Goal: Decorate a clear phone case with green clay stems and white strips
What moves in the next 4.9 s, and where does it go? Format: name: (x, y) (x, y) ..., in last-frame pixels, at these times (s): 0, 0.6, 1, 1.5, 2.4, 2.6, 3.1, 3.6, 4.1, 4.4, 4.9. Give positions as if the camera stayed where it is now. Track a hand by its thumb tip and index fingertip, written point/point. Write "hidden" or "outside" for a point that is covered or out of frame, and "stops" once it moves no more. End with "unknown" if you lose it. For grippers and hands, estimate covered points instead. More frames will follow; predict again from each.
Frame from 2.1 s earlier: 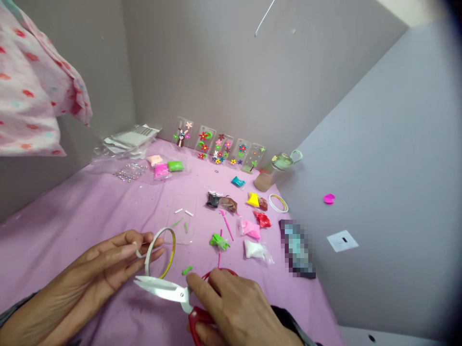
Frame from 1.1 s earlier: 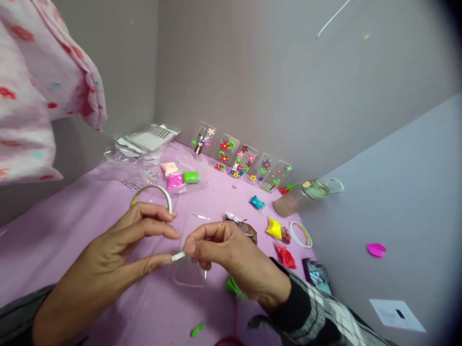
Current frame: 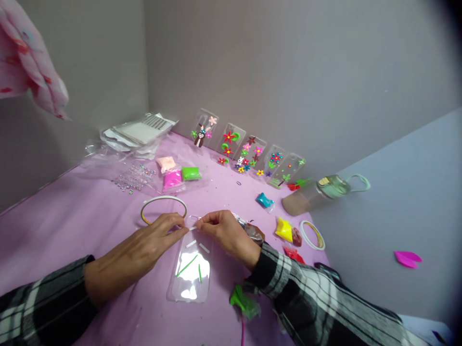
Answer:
white tape roll with yellow core: (164, 211) (166, 213) (166, 213) (165, 213) outside outside outside outside outside outside outside
left hand: (175, 242)/(195, 237) (177, 243)/(197, 239) (178, 241)/(197, 239) (175, 239)/(193, 237) outside outside outside outside outside outside outside
right hand: (198, 227)/(195, 232) (197, 228)/(193, 235) (204, 229)/(197, 229) (202, 243)/(197, 238) outside outside outside outside outside outside outside

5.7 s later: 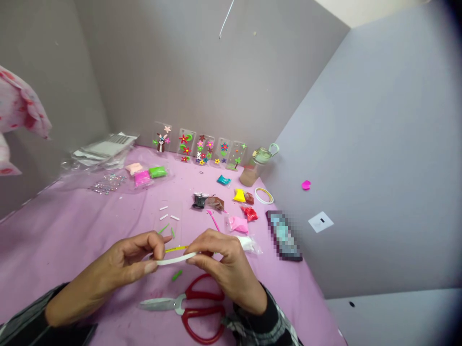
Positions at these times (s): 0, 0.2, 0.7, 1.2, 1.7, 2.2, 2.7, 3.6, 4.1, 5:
white tape roll with yellow core: (175, 255) (173, 255) (172, 251) (172, 255) (174, 257) (174, 258) (170, 253) (166, 274) (155, 287) (138, 269)
longer white tape strip: hidden hidden hidden hidden hidden hidden hidden hidden (179, 271) (132, 235)
left hand: (156, 260)/(151, 263) (160, 261)/(156, 265) (155, 256)/(149, 263) (164, 263)/(159, 268) (158, 258)/(152, 265) (162, 262)/(156, 269) (148, 256)/(144, 260) (175, 271)/(186, 258) (176, 270)/(174, 273) (144, 242)/(142, 245)
right hand: (184, 259)/(181, 256) (179, 261)/(174, 258) (177, 262)/(176, 252) (171, 268)/(168, 267) (182, 260)/(182, 262) (173, 264)/(170, 259) (185, 256)/(182, 256) (160, 281)/(151, 261) (189, 273)/(177, 264) (212, 323)/(196, 307)

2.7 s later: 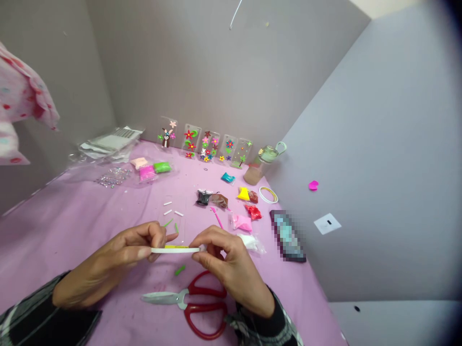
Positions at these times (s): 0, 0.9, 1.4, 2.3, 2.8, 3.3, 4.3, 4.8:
red-handled scissors: (187, 300) (187, 300) (187, 300) (194, 303) (208, 278) (190, 263) (177, 311) (177, 311)
white tape roll with yellow core: (175, 249) (171, 270) (160, 281) (144, 263) (148, 256) (157, 258) (122, 195) (143, 205)
longer white tape strip: hidden hidden (185, 267) (138, 229) (142, 225) (149, 231) (137, 232) (158, 238)
left hand: (153, 250)/(149, 255) (180, 267)/(191, 254) (181, 266)/(179, 269) (149, 236)/(147, 239) (145, 235)/(146, 234) (151, 240)/(156, 235) (129, 239)/(133, 233) (132, 248)/(152, 239)
right hand: (190, 252)/(187, 252) (166, 277)/(157, 256) (196, 270)/(184, 260) (215, 320)/(199, 303) (215, 301)/(198, 266) (195, 282)/(184, 250) (170, 304)/(174, 287) (159, 229)/(159, 255)

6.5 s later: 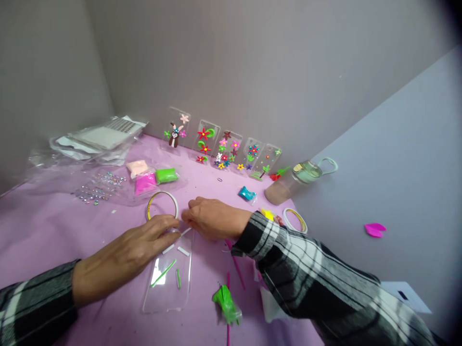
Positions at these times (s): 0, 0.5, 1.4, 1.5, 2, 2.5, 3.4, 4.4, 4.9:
white tape roll with yellow core: (162, 208) (163, 210) (165, 207) (165, 207) (166, 206) (165, 206) (165, 206) (166, 207) (148, 223)
right hand: (191, 223)/(187, 226) (189, 222)/(185, 225) (187, 224)/(183, 229) (186, 225)/(182, 229) (187, 223)/(184, 228) (189, 223)/(186, 227) (187, 225)/(187, 223) (197, 214)/(199, 215) (225, 304)/(232, 323)

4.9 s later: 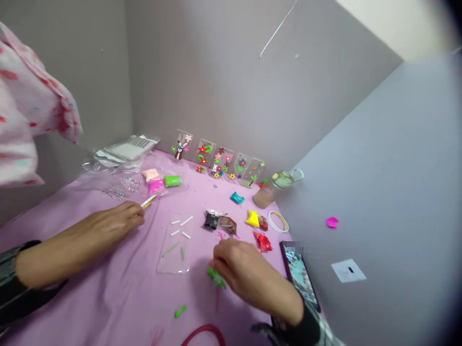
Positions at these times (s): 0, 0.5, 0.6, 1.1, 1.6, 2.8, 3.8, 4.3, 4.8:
white tape roll with yellow core: (159, 215) (142, 229) stops
opened bag of green clay: (217, 278) (217, 278) (217, 278) (217, 278) (217, 278) (214, 276) (201, 281) (193, 295) (196, 292)
right hand: (215, 261)/(220, 272) outside/(180, 340) outside outside (196, 321)/(195, 328) (225, 285)/(215, 273) (201, 295)/(201, 298) (195, 300)/(189, 289) (202, 303)/(198, 308)

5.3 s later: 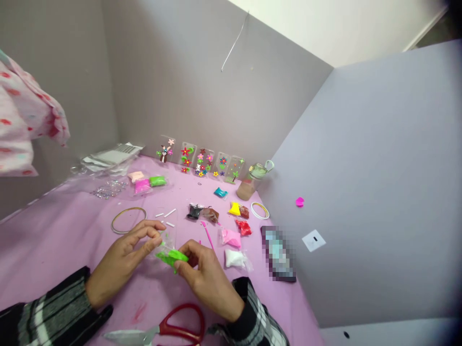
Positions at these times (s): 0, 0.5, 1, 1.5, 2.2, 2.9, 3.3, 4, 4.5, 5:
opened bag of green clay: (172, 255) (175, 251) (178, 265) (175, 263) (173, 267) (172, 270) (172, 267) (191, 248) (208, 232) (208, 232)
bag of light pink clay: (230, 237) (230, 237) (230, 237) (230, 237) (230, 237) (230, 237) (230, 237) (230, 237) (228, 230) (181, 257)
left hand: (163, 239)/(159, 247) (168, 243)/(163, 248) (172, 251)/(166, 254) (173, 254)/(172, 259) (173, 255)/(169, 263) (174, 256)/(169, 264) (169, 253)/(169, 261) (169, 250)/(167, 261) (165, 247)/(169, 242) (173, 250)/(167, 264)
right hand: (176, 265)/(179, 266) (177, 260)/(177, 260) (185, 246)/(182, 253) (178, 253)/(174, 261) (176, 254)/(172, 261) (176, 255)/(174, 264) (177, 254)/(174, 261) (202, 238)/(196, 247) (230, 237)/(227, 219) (182, 266)/(175, 242)

